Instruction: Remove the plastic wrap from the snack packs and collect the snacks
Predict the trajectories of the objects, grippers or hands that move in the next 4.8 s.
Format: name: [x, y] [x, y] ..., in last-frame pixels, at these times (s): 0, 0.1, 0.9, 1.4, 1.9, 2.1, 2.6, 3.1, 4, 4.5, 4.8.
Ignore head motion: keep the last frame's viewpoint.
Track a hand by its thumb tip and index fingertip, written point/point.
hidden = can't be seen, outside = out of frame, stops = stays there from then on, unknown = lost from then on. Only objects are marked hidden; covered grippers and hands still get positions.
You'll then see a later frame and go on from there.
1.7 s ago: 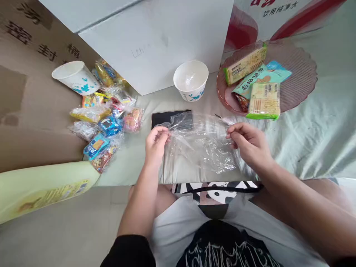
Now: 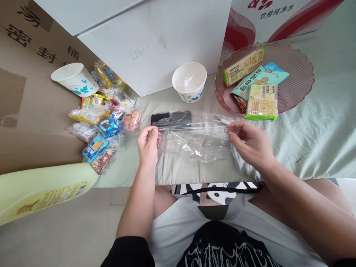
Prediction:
clear plastic wrap sheet: [195, 137] [195, 137] [194, 137] [194, 137] [195, 138] [196, 137] [195, 137] [195, 137] [190, 136] [195, 153] [183, 161]
left hand: [158, 128]/[157, 129] [158, 128]/[157, 130] [158, 128]/[158, 131] [159, 129]/[157, 132] [163, 130]/[161, 133] [163, 130]/[162, 133] [164, 131]/[163, 134] [165, 132]/[166, 135] [155, 129]/[154, 134] [175, 142]/[173, 145] [156, 132]/[162, 130]
right hand: [228, 134]/[225, 129] [229, 134]/[227, 132] [229, 136]/[227, 137] [229, 137]/[226, 138] [228, 138]/[224, 139] [229, 137]/[224, 140] [229, 138]/[224, 140] [227, 139]/[222, 141] [223, 136]/[222, 137] [214, 160]/[213, 144] [205, 167]/[209, 172]

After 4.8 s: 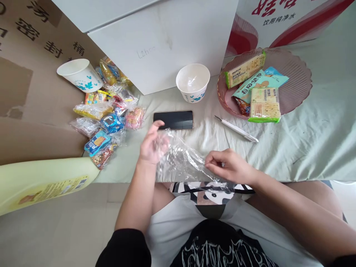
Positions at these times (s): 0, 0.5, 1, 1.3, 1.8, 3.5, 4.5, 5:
clear plastic wrap sheet: [184, 158] [194, 150] [198, 148] [196, 145] [201, 155] hidden hidden hidden
clear plastic wrap sheet: [100, 141] [100, 141] [100, 141] [100, 141] [100, 141] hidden hidden [85, 141]
blue biscuit snack packs: [97, 142] [97, 142] [97, 142] [97, 142] [97, 142] hidden [102, 143] [68, 150]
white utility knife: [238, 130] [238, 130] [238, 130] [238, 130] [238, 130] [238, 130] [235, 139] [235, 139]
left hand: [159, 129]/[164, 128] [192, 147]/[180, 121] [194, 153]/[194, 142] [186, 143]/[186, 139] [190, 146]/[188, 143] unknown
right hand: [205, 165]/[208, 170] [205, 156]/[208, 134] [207, 152]/[201, 138] [210, 144]/[206, 145] [204, 156]/[204, 143] [226, 146]/[219, 142] [232, 148]/[234, 136] [237, 147]/[236, 140]

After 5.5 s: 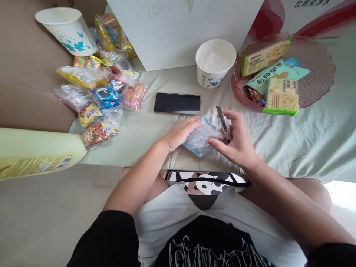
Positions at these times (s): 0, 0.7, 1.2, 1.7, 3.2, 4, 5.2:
clear plastic wrap sheet: [204, 133] [207, 114] [202, 124] [186, 123] [196, 133] [187, 165] [190, 137]
blue biscuit snack packs: [199, 136] [203, 111] [200, 122] [198, 131] [202, 132] [200, 136] [268, 95]
white utility knife: [224, 124] [222, 121] [233, 111] [252, 121] stops
left hand: [203, 119]/[207, 122] [201, 121]/[195, 104] [203, 128]/[195, 107] [178, 109]/[178, 113] [175, 138]/[175, 139] [196, 139]/[196, 139] [177, 122]/[171, 126]
right hand: [208, 141]/[217, 118] [220, 128]/[217, 121] [232, 127]/[227, 120] [216, 138]/[206, 128] [226, 141]/[221, 137] [213, 148]/[211, 149] [286, 94]/[288, 78]

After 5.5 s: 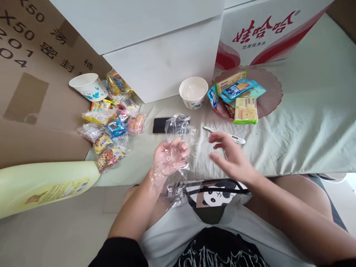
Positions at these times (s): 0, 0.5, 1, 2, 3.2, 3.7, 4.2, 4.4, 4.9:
clear plastic wrap sheet: [175, 156] [188, 152] [173, 139] [192, 147] [193, 152] [181, 151] [194, 139] [197, 148] [200, 152]
left hand: [172, 141]/[169, 149] [170, 147]/[164, 142] [160, 139]/[154, 126] [164, 137]/[160, 132] [161, 133]/[161, 138] [161, 127]/[161, 133] [161, 127]/[167, 133] [167, 130]/[177, 133] [188, 148]/[191, 135]
right hand: [209, 154]/[209, 135] [213, 141]/[217, 125] [202, 153]/[216, 126] [227, 135]/[222, 128] [227, 143]/[226, 145] [211, 161]/[216, 163] [212, 155]/[200, 139] [215, 160]/[192, 149] [199, 156]/[199, 153]

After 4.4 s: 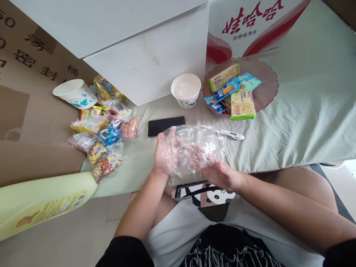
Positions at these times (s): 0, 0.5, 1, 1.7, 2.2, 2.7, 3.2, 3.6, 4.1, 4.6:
clear plastic wrap sheet: [195, 150] [198, 153] [197, 145] [196, 147] [196, 146] [195, 146] [194, 150] [192, 159] [194, 153] [198, 156]
left hand: [162, 133]/[173, 135] [185, 150]/[188, 136] [181, 141]/[181, 141] [183, 147]/[183, 137] [185, 147]/[183, 136] [186, 144]/[184, 136] [181, 142]/[182, 143] [179, 146]/[178, 152] [175, 138]/[174, 141] [185, 147]/[183, 140]
right hand: [214, 162]/[190, 151] [198, 158]/[197, 154] [206, 155]/[216, 125] [204, 152]/[197, 149] [206, 152]/[198, 143] [207, 150]/[201, 138] [208, 147]/[207, 147] [204, 155]/[204, 158] [206, 146]/[197, 148] [200, 151]/[203, 158]

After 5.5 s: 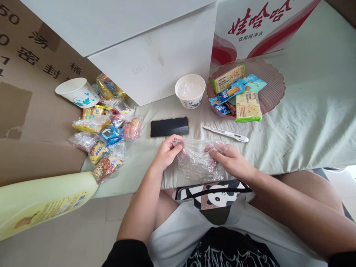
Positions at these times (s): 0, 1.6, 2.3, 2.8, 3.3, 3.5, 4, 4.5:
clear plastic wrap sheet: [199, 158] [191, 152] [205, 147] [200, 156] [205, 148] [143, 126] [75, 148] [110, 136]
left hand: [187, 143]/[183, 144] [195, 153]/[195, 142] [193, 144]/[200, 147] [203, 153]/[204, 145] [201, 149]/[196, 144] [139, 129]/[136, 132] [88, 161]/[85, 162] [112, 144]/[108, 143]
right hand: [207, 152]/[205, 154] [204, 159]/[200, 147] [200, 162]/[198, 159] [205, 156]/[203, 150] [207, 153]/[208, 143] [207, 155]/[206, 149] [201, 161]/[199, 162] [200, 164]/[199, 168]

